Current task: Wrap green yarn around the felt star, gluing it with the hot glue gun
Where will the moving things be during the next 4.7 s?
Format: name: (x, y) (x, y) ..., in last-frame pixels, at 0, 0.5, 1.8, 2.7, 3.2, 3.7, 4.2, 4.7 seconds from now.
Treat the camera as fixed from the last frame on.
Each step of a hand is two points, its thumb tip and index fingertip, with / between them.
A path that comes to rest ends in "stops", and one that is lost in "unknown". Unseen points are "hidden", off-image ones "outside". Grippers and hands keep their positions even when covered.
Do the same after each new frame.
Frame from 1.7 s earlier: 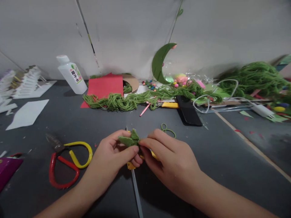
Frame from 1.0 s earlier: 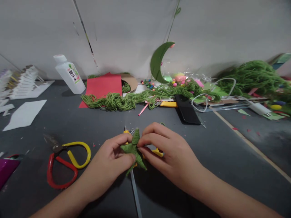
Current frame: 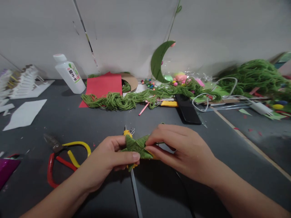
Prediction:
green yarn-wrapped red felt star: (138, 147) (140, 151) (128, 138) (132, 143) (136, 147) (138, 152) (140, 154) (137, 149)
left hand: (142, 156)/(144, 152) (144, 160)/(144, 155) (133, 142)/(130, 146) (135, 138)/(136, 142) (137, 143)/(137, 146) (143, 152)/(140, 153) (145, 156)/(144, 154) (142, 151)/(142, 151)
right hand: (149, 145)/(149, 149) (144, 143)/(145, 147) (139, 151)/(135, 151) (138, 157)/(140, 157) (138, 154)/(140, 159) (145, 140)/(144, 142) (145, 142)/(145, 144) (142, 144)/(142, 145)

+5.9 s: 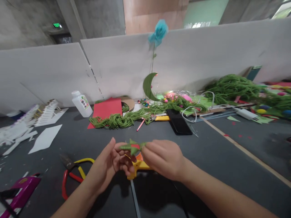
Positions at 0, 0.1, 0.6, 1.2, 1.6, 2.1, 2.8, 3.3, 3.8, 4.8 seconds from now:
green yarn-wrapped red felt star: (133, 148) (133, 149) (126, 165) (125, 152) (125, 153) (127, 151) (129, 152) (125, 141) (132, 160) (107, 140)
loose green yarn strand: hidden hidden hidden hidden hidden hidden hidden (142, 135) (163, 161) (127, 136)
left hand: (120, 139)/(134, 153) (122, 144)/(135, 155) (130, 154)/(131, 159) (126, 146)/(125, 148) (127, 146)/(129, 143) (127, 150)/(128, 146) (126, 149)/(125, 145) (117, 153)/(121, 149) (113, 186)/(130, 177) (106, 138)/(102, 136)
right hand: (144, 153)/(142, 157) (145, 165)/(140, 162) (138, 175)/(133, 168) (139, 153)/(137, 154) (135, 156)/(129, 154) (137, 160)/(130, 154) (138, 153)/(134, 153) (158, 129)/(155, 130) (142, 149)/(138, 149) (153, 172)/(147, 167)

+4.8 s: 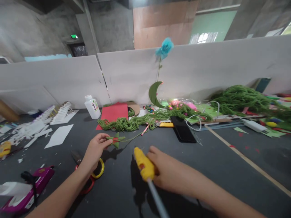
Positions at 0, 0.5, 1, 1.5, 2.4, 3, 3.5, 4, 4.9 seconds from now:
green yarn-wrapped red felt star: (115, 140) (127, 145) (126, 145) (124, 143) (122, 144) stops
yellow hot glue gun: (145, 165) (149, 144) (159, 145) (151, 159) (147, 161) (145, 160) stops
loose green yarn strand: (133, 139) (137, 149) (141, 143) (137, 154) (131, 163) stops
left hand: (115, 138)/(111, 137) (124, 142)/(123, 139) (123, 145)/(123, 144) (121, 143)/(119, 144) (123, 144)/(117, 140) stops
right hand: (156, 173)/(150, 168) (139, 152)/(141, 149) (145, 148)/(148, 148) (138, 158)/(141, 161) (138, 166)/(137, 165) (136, 164)/(135, 164) (138, 166)/(135, 164) (136, 164)/(134, 164) (136, 161)/(140, 169)

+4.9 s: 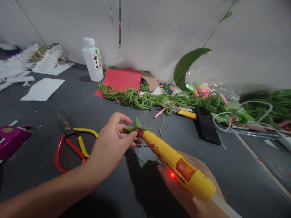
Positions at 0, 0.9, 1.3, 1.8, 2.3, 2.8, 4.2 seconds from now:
green yarn-wrapped red felt star: (138, 130) (127, 114) (143, 131) (140, 123) (135, 125) (138, 134) (140, 145)
yellow hot glue gun: (176, 163) (141, 182) (139, 183) stops
loose green yarn strand: (149, 163) (156, 149) (171, 128) (173, 129) (166, 126) (167, 120) (166, 124)
left hand: (139, 131)/(130, 123) (127, 115)/(118, 109) (142, 130)/(134, 123) (138, 125)/(133, 119) (135, 124)/(131, 122) (139, 133)/(136, 131) (138, 141)/(140, 139)
right hand: (162, 164)/(166, 177) (152, 192)/(147, 180) (148, 158)/(157, 148) (144, 147)/(149, 136) (145, 138)/(145, 148) (149, 137)/(145, 141) (150, 142)/(147, 147)

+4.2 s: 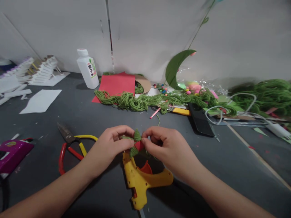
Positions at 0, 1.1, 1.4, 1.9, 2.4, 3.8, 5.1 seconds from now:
green yarn-wrapped red felt star: (137, 145) (138, 152) (138, 154) (137, 160) (138, 160) (140, 165) (136, 154)
loose green yarn strand: (159, 123) (159, 125) (158, 125) (158, 129) (158, 129) (162, 128) (165, 126)
left hand: (135, 141)/(137, 140) (135, 146)/(133, 147) (134, 145)/(136, 146) (134, 153)/(136, 156) (134, 159)/(136, 161) (136, 152)/(139, 158) (138, 157)/(141, 161)
right hand: (146, 141)/(144, 146) (145, 146)/(144, 152) (146, 149)/(143, 154) (143, 155)/(141, 161) (141, 155)/(140, 157) (148, 159)/(149, 164) (147, 154)/(148, 156)

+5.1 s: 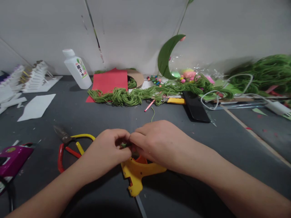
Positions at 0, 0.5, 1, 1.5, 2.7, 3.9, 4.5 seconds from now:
green yarn-wrapped red felt star: (127, 146) (122, 119) (118, 109) (115, 110) (129, 121) stops
yellow hot glue gun: (137, 171) (137, 171) (137, 171) (133, 169) (171, 139) (160, 157) (161, 157)
loose green yarn strand: (153, 116) (156, 122) (141, 118) (139, 122) (149, 118) stops
left hand: (129, 148)/(132, 151) (120, 119)/(119, 120) (117, 109)/(114, 108) (113, 113)/(112, 111) (126, 123)/(124, 122) stops
right hand: (137, 145)/(138, 146) (154, 113)/(150, 113) (158, 122)/(155, 126) (149, 168)/(145, 160) (156, 141)/(161, 147) (156, 147)/(164, 156) (154, 148)/(164, 156)

